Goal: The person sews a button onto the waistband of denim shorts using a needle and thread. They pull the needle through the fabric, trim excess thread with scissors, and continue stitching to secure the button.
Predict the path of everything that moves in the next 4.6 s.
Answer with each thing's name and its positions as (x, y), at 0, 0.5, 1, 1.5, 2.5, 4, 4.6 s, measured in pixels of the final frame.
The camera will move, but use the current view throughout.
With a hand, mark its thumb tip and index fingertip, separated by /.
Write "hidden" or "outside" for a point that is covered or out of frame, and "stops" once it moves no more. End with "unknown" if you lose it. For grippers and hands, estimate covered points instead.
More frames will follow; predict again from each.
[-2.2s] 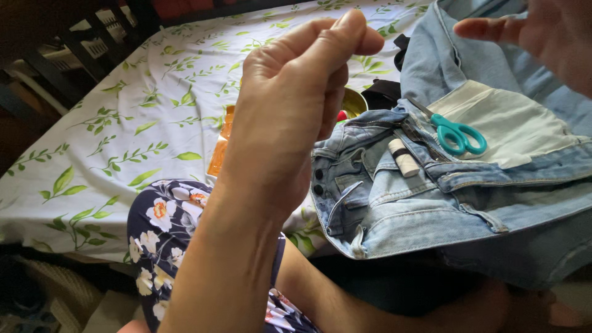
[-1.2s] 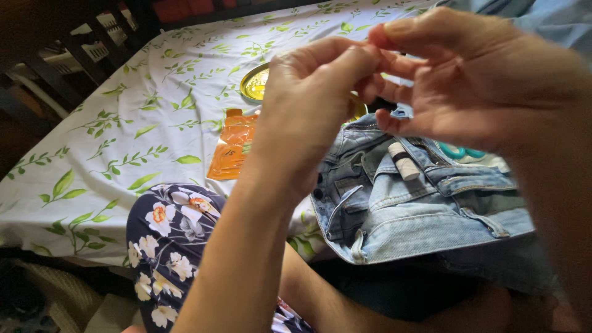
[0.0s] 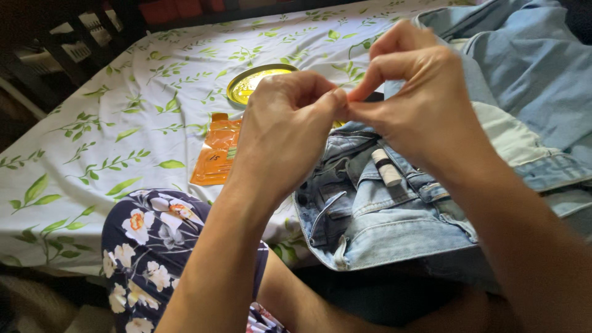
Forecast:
sewing needle with thread: hidden hidden hidden (343, 140) (337, 119) (320, 121) (355, 119)
left hand: (336, 93)/(337, 106) (321, 124)/(317, 134) (339, 132)/(335, 140) (336, 134)/(333, 143) (339, 115)/(338, 118) (317, 103)/(319, 114) (348, 113)/(352, 127)
right hand: (337, 103)/(351, 95) (337, 142)/(336, 138) (352, 137)/(360, 135) (345, 148)/(357, 145) (337, 133)/(322, 134) (354, 134)/(337, 139) (384, 112)/(366, 120)

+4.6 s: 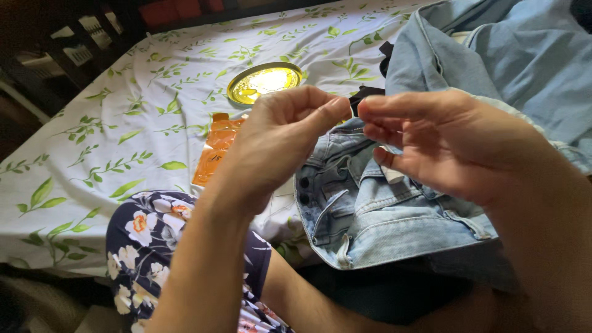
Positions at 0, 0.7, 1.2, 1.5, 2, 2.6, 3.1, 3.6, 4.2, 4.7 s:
sewing needle with thread: (352, 109) (356, 111) (345, 134) (340, 131) (344, 133) (344, 129) (328, 121) (351, 131) (416, 110) (470, 92)
left hand: (344, 103)/(349, 118) (353, 111)/(349, 128) (343, 129)/(339, 144) (338, 122)/(336, 136) (339, 129)/(341, 136) (340, 128)/(338, 136) (324, 121)/(322, 131) (325, 121)/(321, 131) (348, 144)/(346, 150) (275, 125)/(275, 137)
right hand: (381, 102)/(363, 110) (351, 129)/(346, 113) (340, 143)/(346, 128) (341, 145)/(337, 129) (343, 143)/(355, 127) (342, 147)/(360, 154) (340, 128)/(328, 126) (376, 124)/(370, 134) (360, 155)/(356, 168) (476, 86)/(458, 97)

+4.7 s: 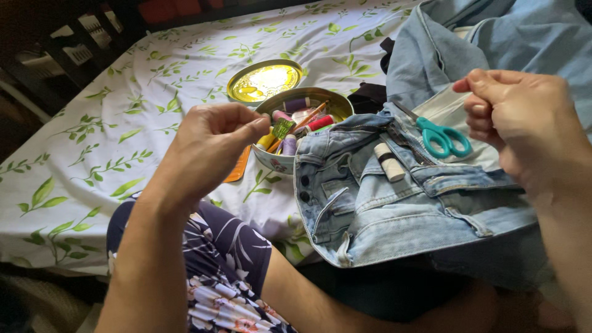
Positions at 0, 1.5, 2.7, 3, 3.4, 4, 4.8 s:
sewing needle with thread: (465, 83) hidden (383, 92) (418, 72) (440, 55) (410, 82) (422, 71)
white thread spool with black band: (389, 162) (389, 162) (389, 162) (389, 162) (389, 157) (273, 89) (273, 89)
round sewing tin with spools: (299, 128) (299, 128) (299, 128) (299, 128) (299, 128) (301, 120) (283, 100)
orange foil packet: (237, 168) (237, 168) (237, 168) (237, 168) (237, 168) (237, 168) (214, 145)
left hand: (267, 121)/(269, 133) (356, 145)/(346, 144) (281, 94)/(272, 86) (278, 100)/(273, 99) (382, 156)/(374, 118) (271, 123)/(254, 143) (194, 151)/(181, 153)
right hand: (473, 78)/(455, 89) (350, 171)/(345, 161) (388, 102)/(370, 115) (427, 78)/(406, 87) (445, 65)/(423, 74) (416, 85)/(398, 97) (427, 78)/(408, 86)

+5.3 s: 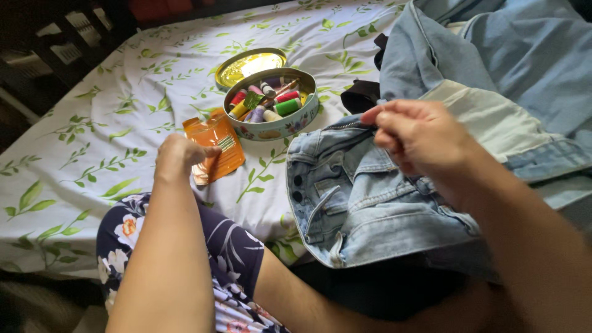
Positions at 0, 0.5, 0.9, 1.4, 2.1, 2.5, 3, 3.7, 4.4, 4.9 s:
sewing needle with thread: (376, 109) (327, 171) (343, 153) (384, 109) (356, 119) (345, 156) (344, 159) (351, 144) (382, 116) (360, 131)
orange foil packet: (215, 146) (220, 150) (247, 91) (259, 110) stops
small black button: hidden hidden hidden hidden (305, 155) (329, 160) (328, 166) (339, 153) (381, 122) (359, 134)
left hand: (211, 147)/(184, 156) (177, 127)/(167, 135) (206, 71)/(203, 69) (358, 82)/(361, 82) (301, 154)/(305, 150) (324, 162)/(323, 158) (324, 167)/(325, 166) (335, 152)/(337, 150) (379, 120)/(381, 124) (356, 137)/(358, 135)
right hand: (383, 119)/(366, 124) (335, 175)/(328, 179) (348, 159)/(339, 164) (393, 115)/(380, 120) (362, 140)/(359, 132) (351, 159)/(349, 136) (352, 159)/(346, 156) (360, 147)/(355, 141) (388, 117)/(386, 112) (373, 137)/(367, 134)

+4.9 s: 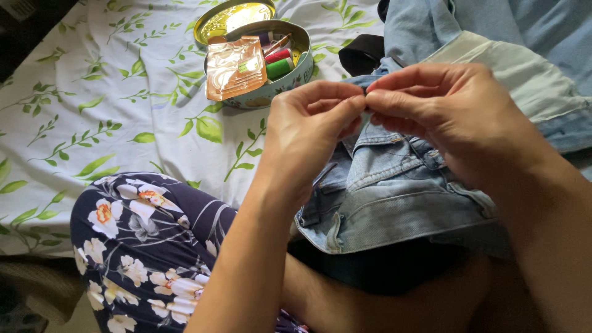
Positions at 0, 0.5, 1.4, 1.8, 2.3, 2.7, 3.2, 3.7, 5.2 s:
sewing needle with thread: (367, 91) (378, 71) (380, 58) (357, 82) (345, 76) (361, 72) (389, 66) (368, 69) (357, 77)
small black button: (365, 94) (366, 96) (363, 74) (349, 98) (337, 93) (351, 93) (383, 82) (356, 93) (349, 104)
light blue denim shorts: (433, 150) (434, 145) (427, 155) (417, 158) (415, 164) (419, 165) (434, 156) (417, 162) (415, 163)
left hand: (362, 98)/(365, 96) (305, 86)/(293, 104) (318, 92)/(309, 78) (331, 111)/(325, 100) (329, 115)/(327, 116) (353, 127)/(316, 110) (344, 123)/(344, 116) (342, 109)/(337, 107) (349, 115)/(328, 125)
right hand: (384, 97)/(376, 94) (385, 90)/(375, 88) (385, 71)/(372, 66) (367, 94)/(357, 89) (342, 91)/(343, 86) (358, 93)/(358, 87) (398, 78)/(388, 79) (374, 89)/(365, 86) (361, 102)/(356, 96)

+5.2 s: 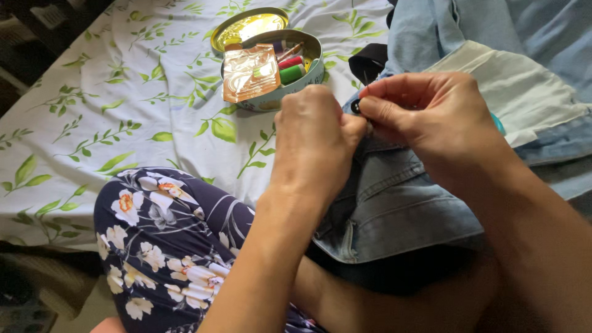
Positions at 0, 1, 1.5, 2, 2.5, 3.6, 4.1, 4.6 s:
sewing needle with thread: (365, 80) (374, 75) (389, 95) (393, 120) (399, 133) hidden hidden hidden
small black button: (357, 106) (361, 96) (386, 106) (388, 140) (391, 154) (391, 154) (391, 154) hidden
light blue denim shorts: (421, 165) (413, 165) (435, 160) (436, 167) (438, 170) (440, 175) (442, 152) (441, 170)
teal-handled scissors: (497, 124) (497, 124) (497, 124) (497, 124) (497, 124) (497, 124) (452, 105) (374, 109)
left hand: (357, 116)/(336, 126) (332, 96)/(331, 104) (304, 96)/(301, 98) (307, 111)/(304, 102) (309, 112)/(307, 102) (315, 113)/(305, 95) (316, 108)/(308, 93) (322, 102)/(311, 83)
right hand: (369, 104)/(364, 99) (375, 93)/(369, 89) (392, 100)/(386, 97) (391, 133)/(390, 132) (402, 137)/(402, 137) (398, 160)/(404, 148) (471, 120)/(481, 109) (385, 141)/(411, 127)

